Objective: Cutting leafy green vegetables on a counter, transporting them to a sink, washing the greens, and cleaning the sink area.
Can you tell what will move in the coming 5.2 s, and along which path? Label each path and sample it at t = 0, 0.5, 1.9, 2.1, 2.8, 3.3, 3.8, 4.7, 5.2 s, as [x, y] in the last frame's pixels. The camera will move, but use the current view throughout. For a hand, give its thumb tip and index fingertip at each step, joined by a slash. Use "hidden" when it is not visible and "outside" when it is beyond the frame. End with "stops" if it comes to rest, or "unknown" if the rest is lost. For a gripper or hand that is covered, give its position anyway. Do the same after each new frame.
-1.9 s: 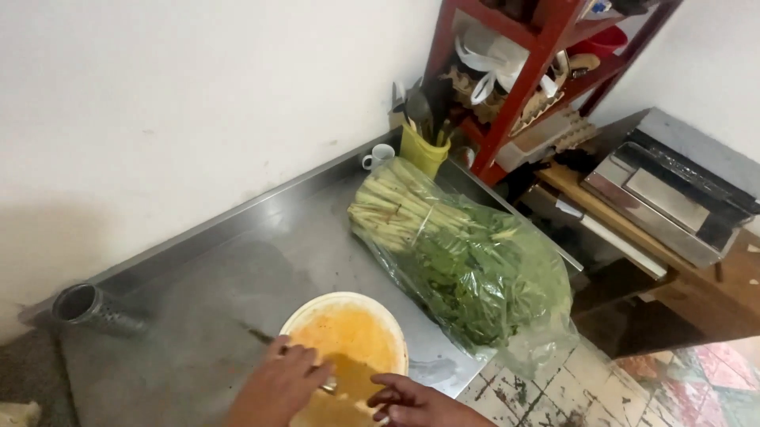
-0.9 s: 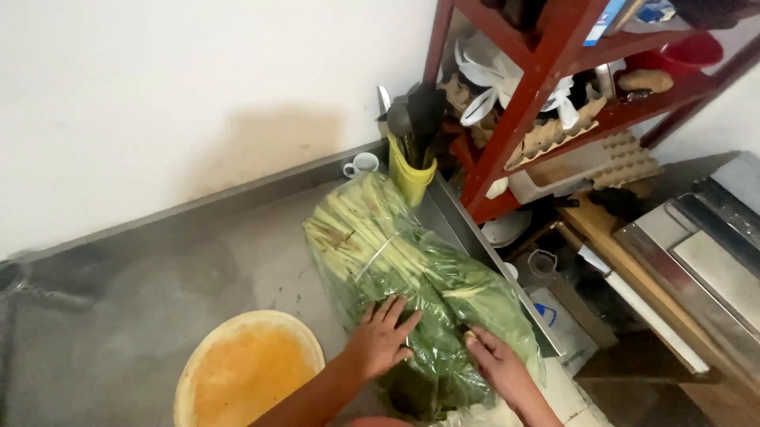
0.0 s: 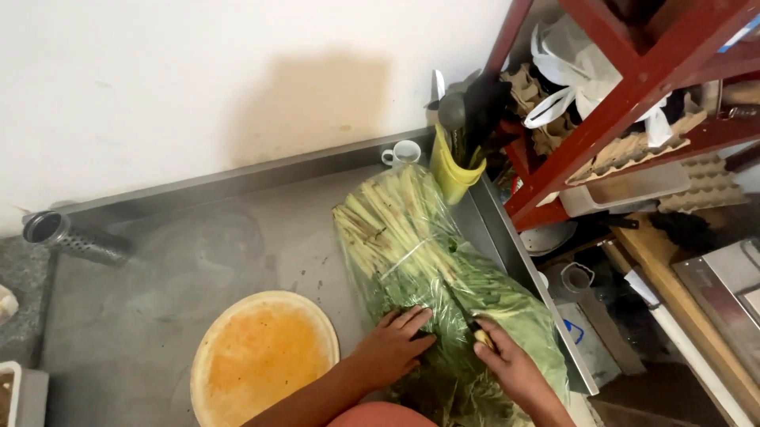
kitchen knife: [465, 314] [437, 267] [452, 282] [456, 291] [441, 269] [428, 244] [431, 244] [403, 216] [425, 232]
clear plastic bag of greens: [442, 297] [442, 297] [444, 290] [442, 289] [442, 292] [440, 290] [432, 287] [427, 280] [425, 275]
left hand: [417, 364]/[434, 339] [418, 363]/[431, 345] [396, 262]/[409, 261] [399, 254]/[408, 262] [406, 269]/[411, 272] [409, 267]/[415, 242] [436, 277]/[419, 254] [411, 276]/[411, 271] [401, 272]/[396, 284]
right hand: [476, 343]/[474, 320] [443, 287]/[445, 272] [462, 310]/[458, 302] [467, 319]/[464, 305] [445, 289]/[443, 272] [434, 253]/[429, 252] [441, 255]/[439, 251] [411, 224]/[407, 214] [446, 246]/[441, 243]

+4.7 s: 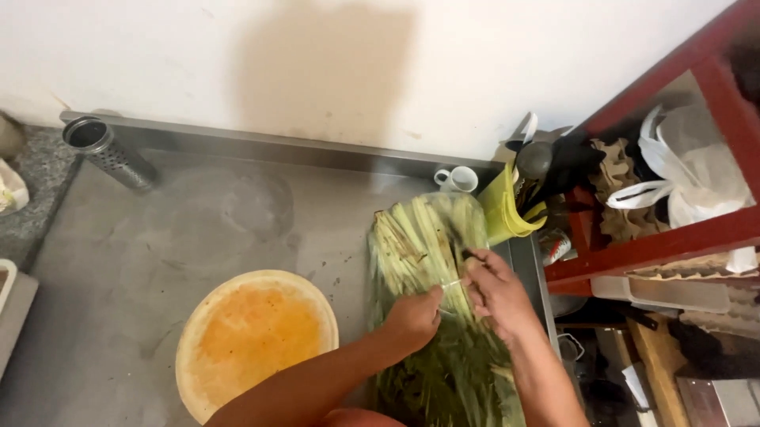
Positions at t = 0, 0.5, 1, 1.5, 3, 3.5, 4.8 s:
kitchen knife: [461, 251] [475, 273] [466, 271] [443, 231] [508, 374] [524, 404] outside
clear plastic bag of greens: [445, 314] [449, 311] [447, 312] [437, 312] [459, 342] [461, 356] [443, 376]
left hand: [442, 310]/[441, 304] [437, 305]/[428, 315] [438, 304]/[429, 317] [437, 302]/[429, 316] [468, 338]/[461, 339] outside/[449, 416] outside
right hand: [470, 264]/[464, 249] [495, 297]/[487, 290] [486, 292]/[478, 282] [453, 246]/[450, 241] [540, 402]/[509, 375] outside/[529, 398] outside

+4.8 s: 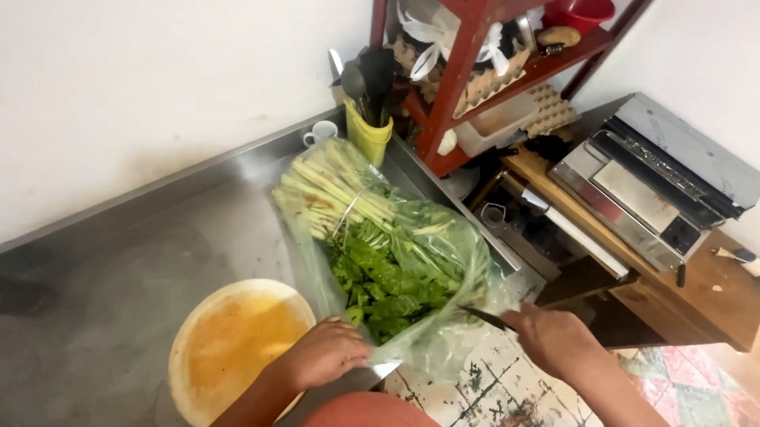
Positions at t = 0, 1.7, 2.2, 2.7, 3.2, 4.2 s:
kitchen knife: [489, 318] hidden hidden hidden [380, 233] [396, 189]
thin white tie: [346, 213] [346, 213] [341, 209] [350, 204] [349, 205] [345, 236]
left hand: [365, 362]/[358, 363] [416, 325]/[386, 308] [323, 242]/[325, 231] [346, 215]/[346, 220] [344, 219]/[340, 230] [318, 218]/[331, 197]

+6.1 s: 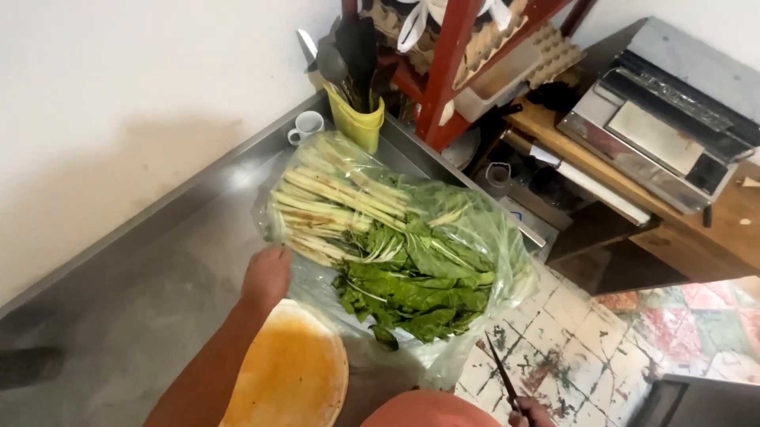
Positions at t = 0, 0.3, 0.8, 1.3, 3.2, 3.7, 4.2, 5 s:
kitchen knife: [505, 377] [512, 351] [513, 367] [563, 365] hidden hidden [470, 357] [472, 371]
clear plastic bag of greens: [398, 249] [434, 228] stops
bunch of chard: [380, 285] [384, 281] [383, 305] [443, 291] [283, 341] [277, 362] [272, 365] [296, 341]
left hand: [284, 268]/[288, 262] [318, 261]/[350, 238] [335, 274]/[344, 275] [387, 291]/[382, 273] [272, 400]/[246, 366] [219, 415]/[215, 393] [294, 336]/[280, 309] [261, 301]/[262, 295]
right hand: [514, 409]/[510, 400] [518, 379]/[519, 372] [520, 402]/[521, 392] [554, 389]/[551, 386] unknown

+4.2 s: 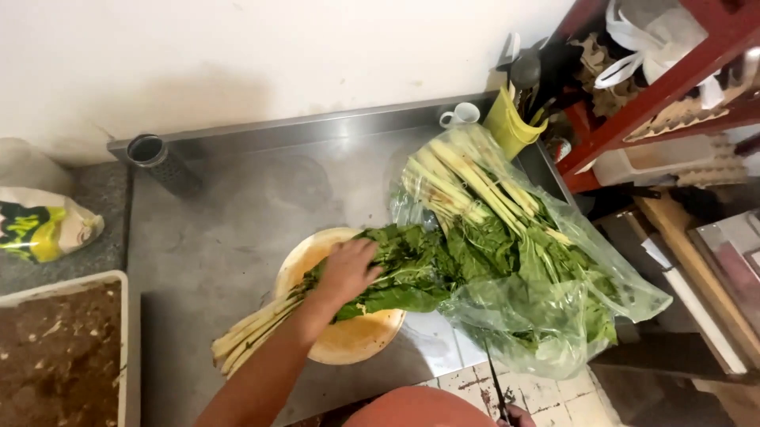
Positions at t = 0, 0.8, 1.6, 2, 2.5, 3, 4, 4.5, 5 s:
kitchen knife: [498, 389] [494, 402] [494, 402] [439, 324] [387, 295] [366, 322] [496, 385] [488, 365] [477, 371]
bunch of chard: [338, 288] [359, 284] [360, 286] [348, 280] [353, 283] [347, 288] [347, 288] [347, 288] [353, 289]
torn dark green leaf: hidden hidden hidden hidden [375, 236] [379, 216] [290, 199] [267, 207] [267, 207]
left hand: [383, 270]/[380, 244] [364, 231]/[364, 227] [396, 241]/[398, 242] [351, 232]/[349, 206] [368, 246]/[375, 232] [377, 219]/[376, 216] [274, 208]/[279, 203] [266, 259]/[296, 243] [326, 308]/[337, 276]
right hand: [498, 418]/[503, 405] [492, 425]/[496, 415] outside/[496, 421] [449, 353]/[445, 344] [387, 294]/[380, 284] [379, 340]/[373, 334] [500, 418]/[499, 406] [499, 392]/[490, 384] [482, 406]/[477, 394]

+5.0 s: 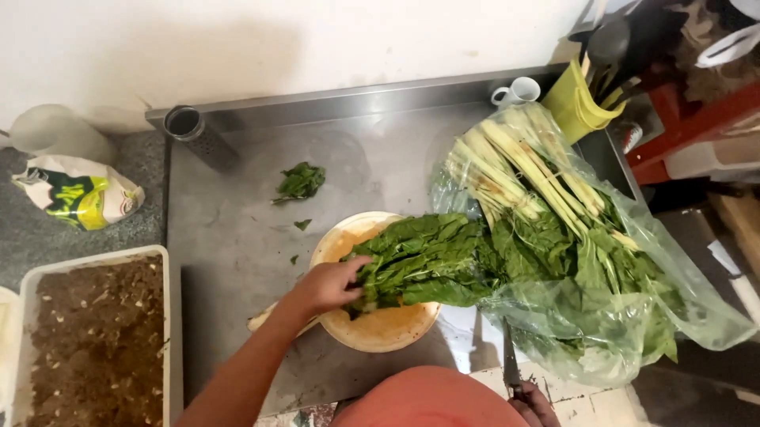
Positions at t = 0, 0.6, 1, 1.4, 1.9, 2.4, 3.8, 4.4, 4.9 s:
kitchen knife: [511, 365] [510, 370] [506, 367] [516, 384] [525, 386] [527, 381] [523, 379] [521, 378] [517, 375]
bunch of chard: [386, 270] [387, 266] [375, 267] [374, 257] [377, 261] [388, 252] [388, 253] [391, 256] [397, 259]
left hand: [360, 292]/[372, 259] [375, 256]/[385, 233] [438, 309]/[462, 282] [415, 238]/[415, 233] [439, 278]/[488, 289] [458, 259]/[453, 251] [430, 251]/[458, 251] [440, 259]/[454, 260] [455, 233]/[454, 237]
right hand: [514, 400]/[508, 388] [511, 407]/[507, 393] [510, 406]/[508, 392] [520, 425]/[513, 410] [525, 426]/[520, 414] [526, 418]/[520, 402] [520, 416]/[516, 400] stops

